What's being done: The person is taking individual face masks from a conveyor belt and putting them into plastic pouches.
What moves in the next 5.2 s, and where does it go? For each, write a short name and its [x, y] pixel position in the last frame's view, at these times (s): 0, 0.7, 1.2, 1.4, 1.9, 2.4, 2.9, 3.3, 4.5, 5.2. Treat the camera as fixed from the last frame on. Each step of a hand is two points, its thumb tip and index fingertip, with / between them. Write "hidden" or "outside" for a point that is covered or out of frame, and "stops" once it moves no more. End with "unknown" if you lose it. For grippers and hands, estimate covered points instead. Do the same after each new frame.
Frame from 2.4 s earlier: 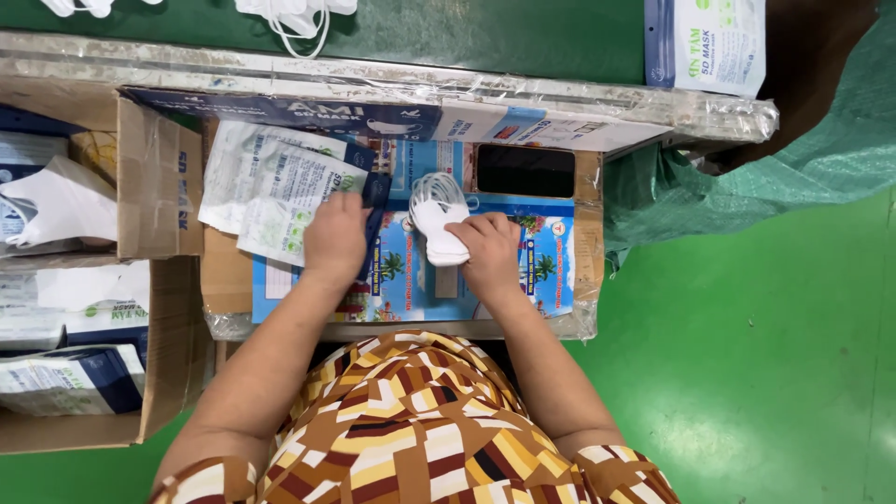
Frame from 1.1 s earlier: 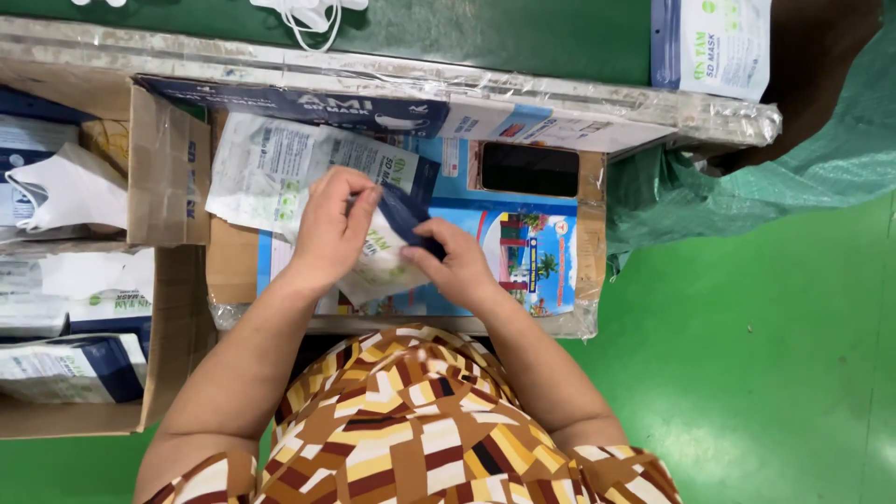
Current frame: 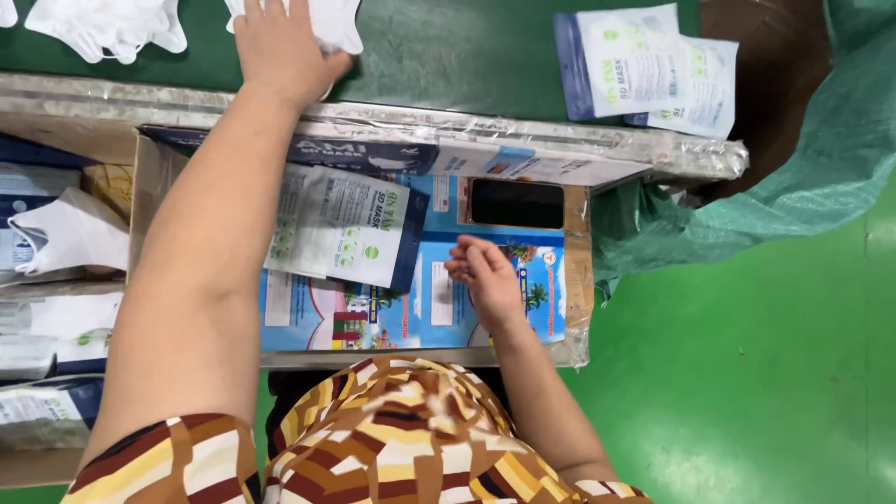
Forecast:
stack of white face masks: [305, 20] [441, 240] [446, 257] [447, 270] [488, 260] [417, 266] [448, 246] hidden hidden hidden
white and navy plastic pouch: [353, 228] [353, 228] [353, 228] [353, 228] [347, 220] [374, 220] [384, 240] [402, 276] [601, 46] [601, 46]
stack of white face masks: [106, 24] [106, 24] [106, 24] [106, 24] [106, 24] [106, 24] [106, 24] [106, 24] [289, 28] [425, 249]
left hand: [341, 47]/outside [407, 256]/[379, 173] [426, 266]/[448, 211] [427, 283]/[465, 242] [398, 246]/[397, 222] [409, 258]/[404, 235] [414, 254]/[416, 250] [400, 228]/[401, 230] [328, 71]/outside [389, 250]/[340, 165]
right hand: [473, 249]/[462, 240] [460, 259]/[474, 230] [432, 279]/[440, 241] [433, 286]/[437, 252] [535, 266]/[509, 248] [432, 279]/[438, 244] [432, 278]/[425, 262] [430, 295]/[420, 264] [480, 252]/[466, 240] [442, 255]/[449, 228]

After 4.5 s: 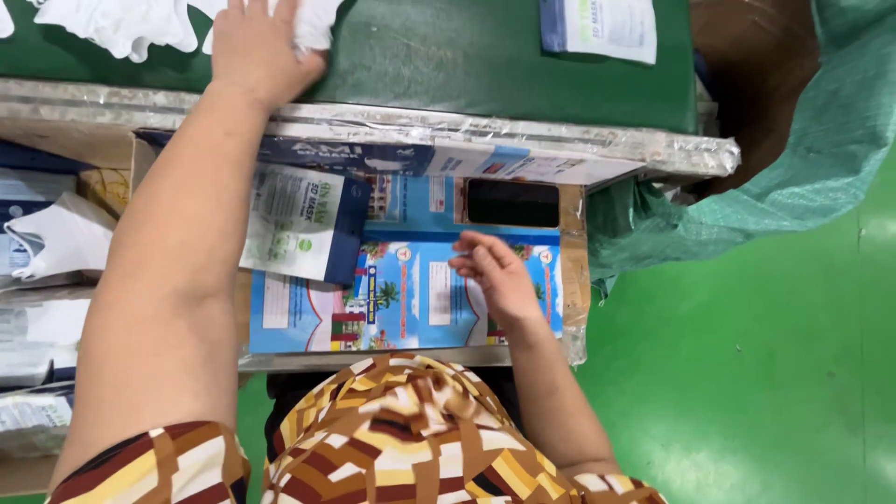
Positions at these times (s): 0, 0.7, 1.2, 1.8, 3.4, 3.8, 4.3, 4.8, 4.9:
stack of white face masks: [287, 20] [430, 246] [430, 256] [456, 255] hidden hidden hidden hidden hidden
white and navy plastic pouch: [301, 224] [301, 224] [301, 224] [274, 211] [378, 273] [382, 306] [393, 251] [610, 82] [610, 82]
stack of white face masks: [118, 22] [118, 22] [118, 22] [118, 22] [118, 22] [118, 22] [118, 22] [316, 21] [305, 21]
left hand: [326, 64]/outside [387, 246]/[338, 159] [416, 262]/[437, 204] [346, 231]/[339, 202] [376, 235]/[371, 230] [400, 285]/[399, 272] [372, 205]/[372, 200] [310, 23]/[302, 19] [301, 16]/[302, 9]
right hand: [479, 249]/[465, 236] [441, 252]/[448, 225] [418, 273]/[424, 240] [480, 247]/[477, 242] [413, 294]/[416, 266] [411, 284]/[411, 275] [460, 259]/[461, 260] [475, 252]/[464, 239] [485, 251]/[474, 237]

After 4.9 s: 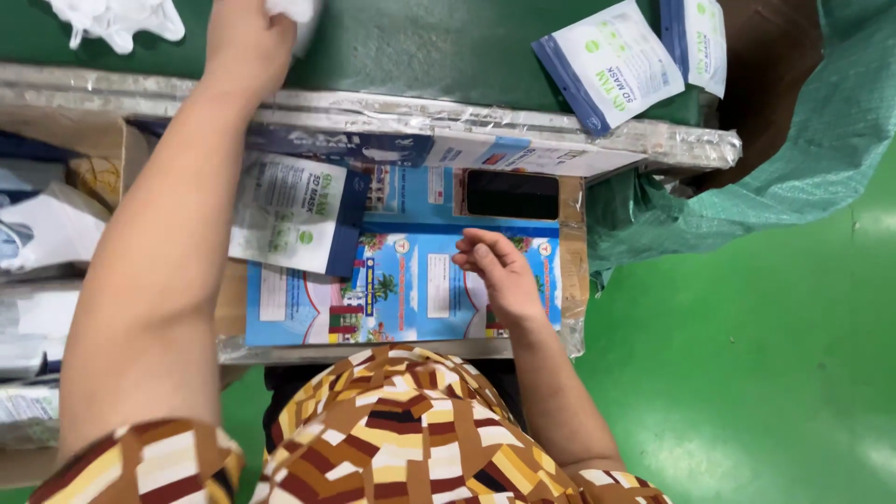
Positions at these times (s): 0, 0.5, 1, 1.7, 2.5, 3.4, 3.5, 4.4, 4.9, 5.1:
stack of white face masks: [294, 17] [403, 232] [413, 257] [452, 231] [386, 286] [413, 254] [421, 254] hidden hidden hidden
white and navy plastic pouch: [297, 216] [297, 216] [297, 216] [264, 209] [311, 213] [362, 273] [367, 288] [375, 297] [555, 54] [555, 54]
stack of white face masks: [118, 18] [118, 18] [118, 18] [118, 18] [118, 18] [118, 18] [118, 18] [118, 18] outside outside
left hand: [289, 12]/[289, 4] [374, 262]/[336, 181] [402, 287]/[427, 223] [340, 229]/[334, 203] [372, 240]/[358, 239] [389, 239]/[371, 201] [388, 238]/[378, 230] [391, 257]/[379, 254] [344, 43]/outside [298, 2]/outside
right hand: [481, 247]/[470, 233] [420, 258]/[429, 228] [400, 283]/[409, 240] [460, 239]/[462, 225] [402, 288]/[404, 227] [406, 278]/[404, 259] [407, 279]/[407, 256] [408, 269]/[410, 265] [493, 219]/[480, 203] [493, 230]/[481, 216]

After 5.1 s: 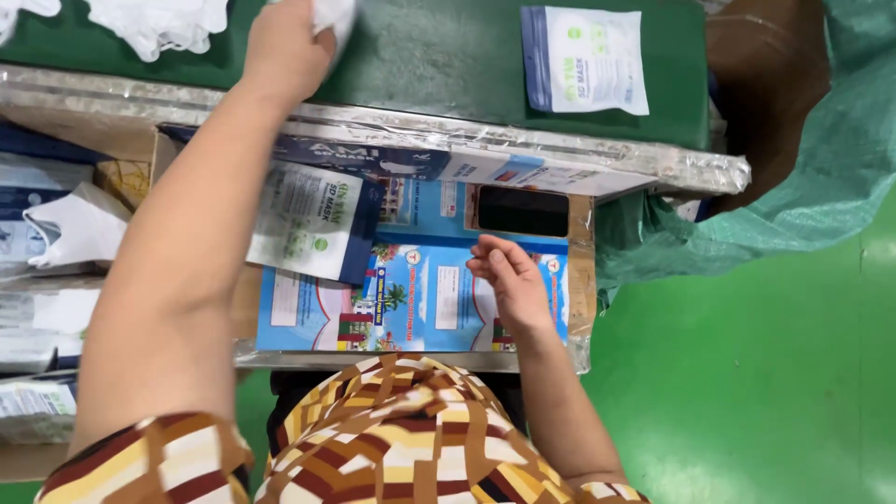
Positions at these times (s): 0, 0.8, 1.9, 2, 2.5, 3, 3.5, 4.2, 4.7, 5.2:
stack of white face masks: [328, 20] [422, 271] [427, 264] [421, 276] [427, 262] [411, 267] hidden hidden hidden hidden
white and navy plastic pouch: [311, 224] [311, 224] [285, 228] [294, 233] [343, 251] [378, 294] [381, 309] [389, 310] [623, 104] [623, 104]
stack of white face masks: [158, 21] [158, 21] [158, 21] [158, 21] [158, 21] [158, 21] [158, 21] [158, 21] [291, 33] [425, 202]
left hand: [322, 38]/[319, 19] [404, 293]/[419, 227] [345, 235]/[342, 222] [348, 228]/[339, 225] [401, 272]/[391, 271] [389, 245]/[385, 246] [398, 270]/[392, 265] [390, 262]/[386, 256] [304, 59]/[277, 10] [370, 229]/[381, 213]
right hand: [497, 254]/[486, 240] [414, 292]/[428, 255] [440, 282]/[437, 252] [441, 287]/[431, 269] [417, 274]/[419, 261] [413, 292]/[408, 277] [411, 282]/[415, 264] [431, 282]/[432, 279] [487, 249]/[473, 241] [504, 240]/[475, 199]

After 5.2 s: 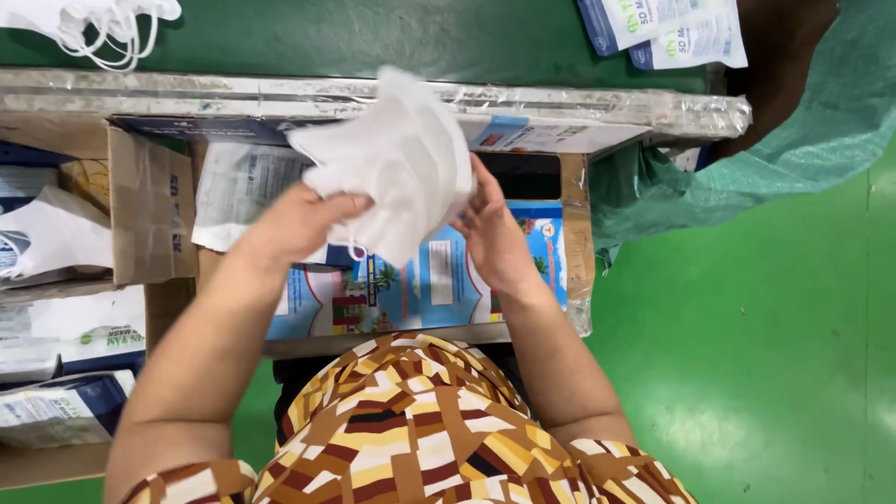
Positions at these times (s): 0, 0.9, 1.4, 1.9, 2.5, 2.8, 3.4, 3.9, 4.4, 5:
stack of white face masks: [389, 165] [387, 272] [372, 273] [392, 244] [418, 260] [426, 266] [449, 232] [393, 249] [412, 227] hidden
white and navy plastic pouch: [259, 193] [259, 193] [259, 193] [259, 193] [259, 193] [259, 193] [271, 206] [322, 208] [337, 238] [352, 279]
left hand: [358, 199]/[369, 181] [347, 291]/[368, 264] [330, 279]/[352, 256] [380, 251]/[390, 247] [397, 274]/[410, 214] [407, 278]/[431, 235] [344, 225]/[337, 198] [376, 240]/[364, 233] [382, 230]/[372, 222] [368, 214]/[357, 221]
right hand: [500, 204]/[468, 161] [428, 242]/[409, 237] [438, 266]/[429, 230] [424, 244]/[421, 212] [410, 282]/[420, 233] [421, 279]/[416, 262] [460, 241]/[459, 215] [401, 256]/[402, 232] [403, 264]/[397, 245] [395, 288]/[396, 272]

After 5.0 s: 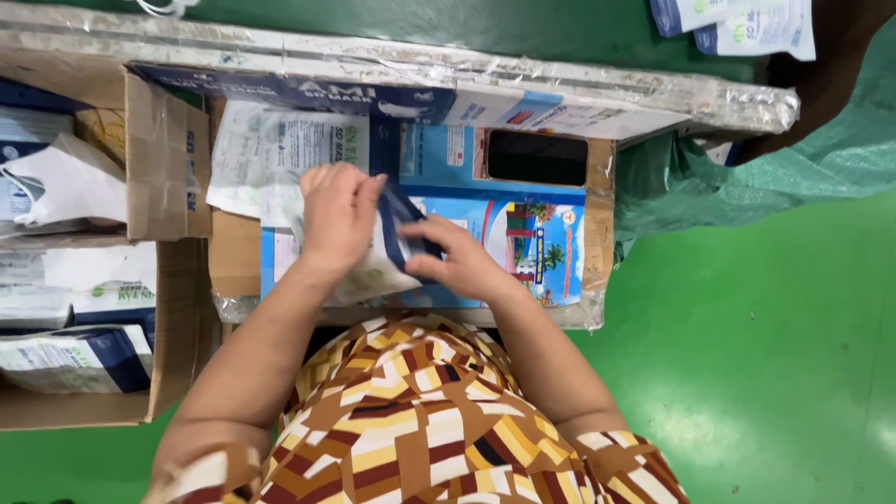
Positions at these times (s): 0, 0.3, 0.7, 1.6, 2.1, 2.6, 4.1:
white and navy plastic pouch: [375, 249] [392, 269] [395, 264] [759, 21] stops
stack of white face masks: [165, 6] [165, 6] [165, 6] [431, 138] [442, 213] [444, 226] [444, 213]
white and navy plastic pouch: [325, 154] [325, 154] [325, 154] [325, 154] [325, 154] [325, 154] [391, 211]
left hand: [388, 188]/[376, 195] [405, 231]/[402, 223] [395, 222]/[392, 215] [384, 154]/[392, 130] [417, 239]/[439, 172] [399, 208]/[411, 168] [406, 203]/[398, 178]
right hand: [409, 266]/[411, 250] [420, 240]/[418, 236] [435, 242]/[436, 240] [496, 180]/[494, 142] [432, 241]/[458, 189] [455, 240]/[447, 219] [426, 240]/[420, 229]

